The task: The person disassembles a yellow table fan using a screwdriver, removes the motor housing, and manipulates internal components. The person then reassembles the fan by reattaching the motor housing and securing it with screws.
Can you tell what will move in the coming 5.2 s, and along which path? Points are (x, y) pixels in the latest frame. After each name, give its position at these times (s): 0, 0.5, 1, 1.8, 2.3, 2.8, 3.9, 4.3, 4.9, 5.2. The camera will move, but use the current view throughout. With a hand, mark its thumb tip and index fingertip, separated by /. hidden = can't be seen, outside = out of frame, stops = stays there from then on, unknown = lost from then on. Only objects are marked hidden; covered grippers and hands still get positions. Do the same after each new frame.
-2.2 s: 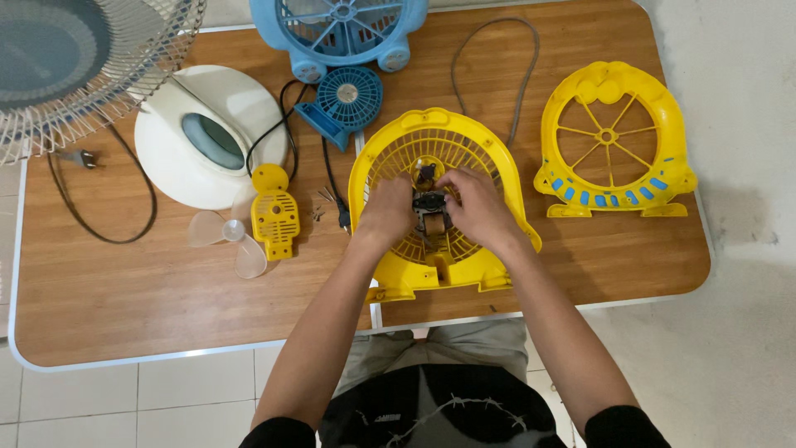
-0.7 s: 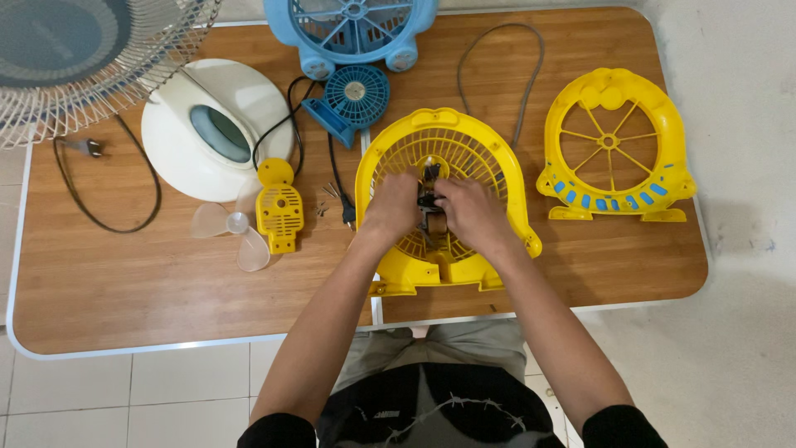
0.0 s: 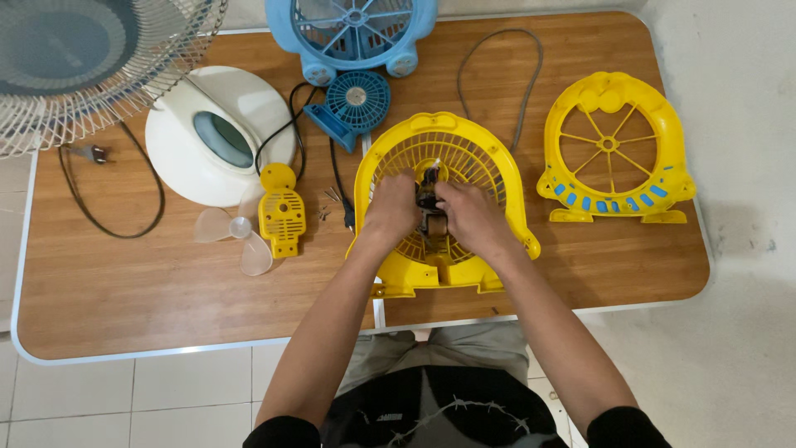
orange and black screwdriver: hidden (409, 181) (412, 186) (412, 194) (407, 190) (409, 180) (423, 172) (350, 203) (355, 217) (355, 218)
left hand: (410, 208)/(410, 188) (415, 192)/(414, 166) (412, 203)/(412, 179) (412, 211)/(414, 195) (409, 200)/(414, 193) (415, 184)/(419, 180) (433, 180)/(430, 177) (426, 229)/(418, 199) (429, 244)/(417, 198) (431, 246)/(417, 199)
right hand: (448, 203)/(442, 201) (450, 205)/(447, 199) (448, 204)/(446, 197) (451, 197)/(448, 192) (449, 199)/(447, 192) (444, 204)/(442, 196) (445, 207)/(445, 200) (448, 206)/(442, 197) (446, 207)/(437, 193) (439, 189)/(428, 189)

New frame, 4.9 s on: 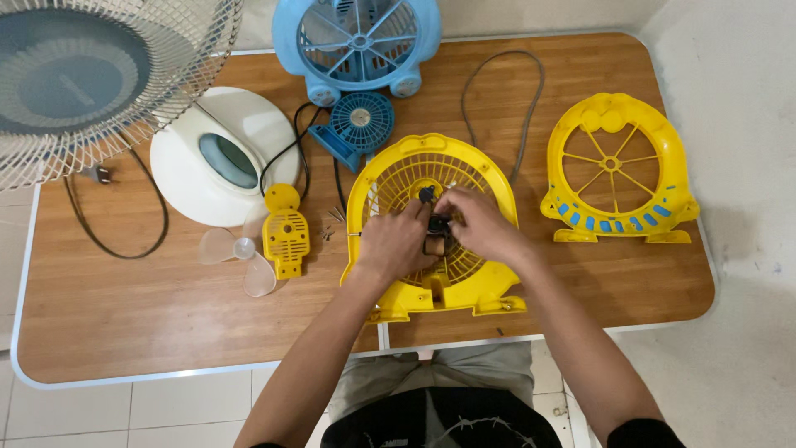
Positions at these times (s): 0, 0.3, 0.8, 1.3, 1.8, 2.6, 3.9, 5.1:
yellow fan rear housing with grille: (432, 227) (433, 226) (430, 217) (432, 216) (433, 213) (434, 211) (441, 202) (441, 207)
black fan motor with copper coil: (435, 234) (436, 232) (437, 227) (438, 224) (438, 221) (441, 221) (441, 214) (446, 215)
left hand: (434, 261)/(421, 216) (435, 263)/(421, 216) (439, 251)/(424, 208) (440, 252)/(427, 201) (441, 248)/(427, 196) (442, 250)/(429, 194) (441, 244)/(432, 191) (433, 246)/(431, 199)
right hand: (450, 224)/(441, 211) (443, 206)/(431, 206) (443, 200)/(429, 196) (440, 198)/(441, 196) (448, 194)/(438, 186) (451, 197)/(445, 193) (453, 187)/(444, 183) (453, 219)/(450, 199)

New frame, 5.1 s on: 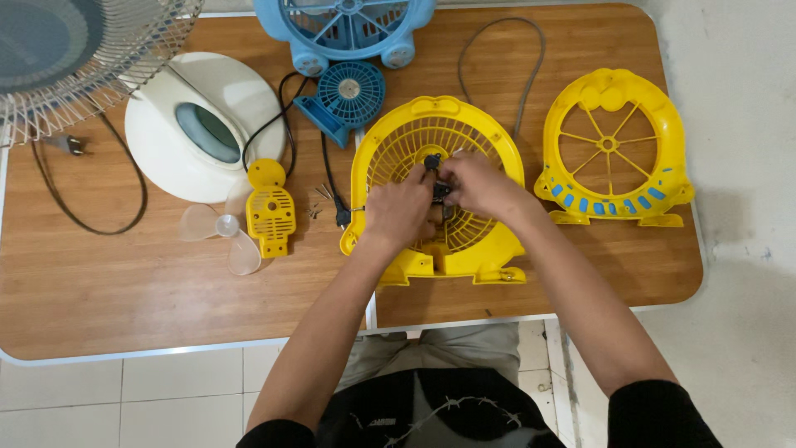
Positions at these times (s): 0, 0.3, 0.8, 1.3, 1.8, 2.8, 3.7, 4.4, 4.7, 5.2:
left hand: (426, 232)/(425, 182) (426, 232)/(430, 176) (423, 229)/(429, 183) (423, 229)/(428, 179) (429, 224)/(429, 177) (418, 221)/(417, 185) (421, 215)/(417, 185) (423, 213)/(416, 179) (422, 221)/(414, 187) (421, 221)/(411, 184)
right hand: (447, 203)/(445, 182) (451, 223)/(448, 185) (452, 220)/(450, 186) (453, 219)/(452, 186) (452, 216)/(450, 182) (452, 219)/(452, 187) (458, 213)/(451, 183) (458, 214)/(449, 177) (456, 218)/(448, 178) (438, 233)/(434, 172)

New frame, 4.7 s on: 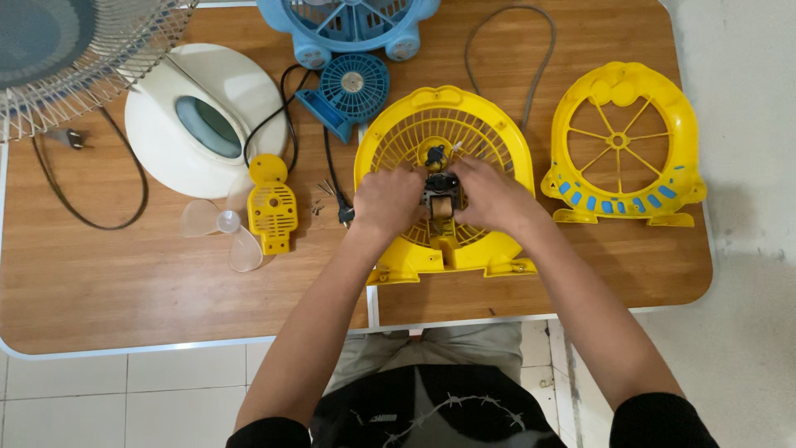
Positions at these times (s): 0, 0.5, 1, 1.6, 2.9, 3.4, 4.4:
left hand: (425, 217)/(418, 182) (424, 217)/(414, 179) (423, 216)/(415, 187) (414, 202)/(416, 171) (432, 178)/(414, 155) (437, 182)/(426, 159) (433, 178)/(434, 151)
right hand: (459, 214)/(452, 173) (442, 229)/(438, 167) (445, 226)/(440, 171) (440, 230)/(439, 174) (440, 197)/(441, 181) (439, 192)/(434, 177) (439, 192)/(438, 172)

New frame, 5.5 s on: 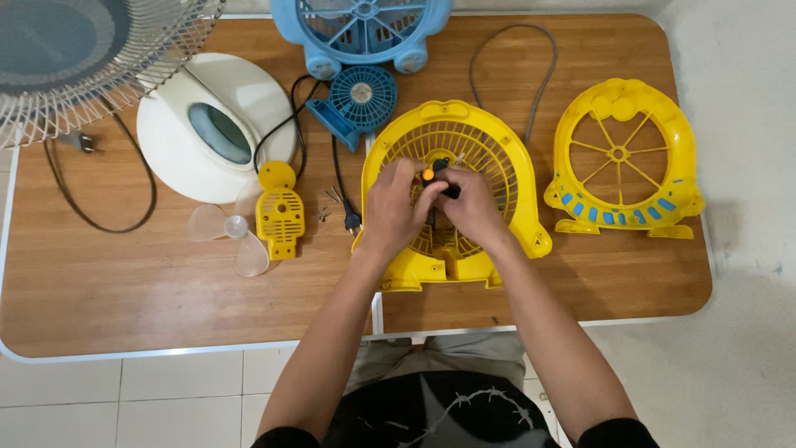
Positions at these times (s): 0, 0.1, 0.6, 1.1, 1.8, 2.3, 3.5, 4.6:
left hand: (443, 184)/(422, 166) (432, 180)/(432, 150) (425, 185)/(440, 160) (436, 187)/(432, 165) (434, 182)/(439, 160) (444, 183)/(421, 167) (436, 176)/(437, 156) (428, 184)/(433, 152)

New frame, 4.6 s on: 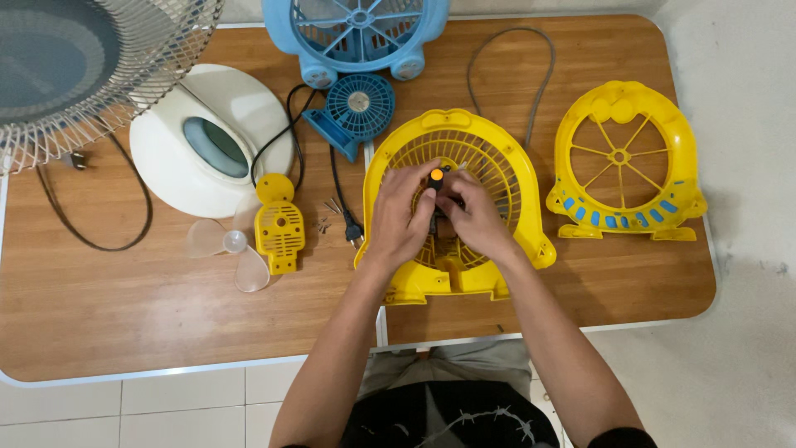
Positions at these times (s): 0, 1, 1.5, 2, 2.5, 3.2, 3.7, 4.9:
orange and black screwdriver: (435, 179) (429, 186) (432, 182) (431, 185) (431, 184) (432, 184) (430, 182) (419, 182)
left hand: (431, 195)/(436, 163) (434, 193)/(433, 172) (436, 195)/(428, 156) (445, 191)/(418, 174) (441, 197)/(430, 172) (438, 196)/(426, 176) (429, 197)/(437, 164) (427, 191)/(417, 167)
right hand: (439, 199)/(440, 196) (434, 215)/(434, 189) (436, 201)/(434, 184) (434, 206)/(435, 190) (435, 205)/(431, 184) (434, 208)/(435, 186) (434, 203)/(429, 195) (431, 211)/(437, 200)

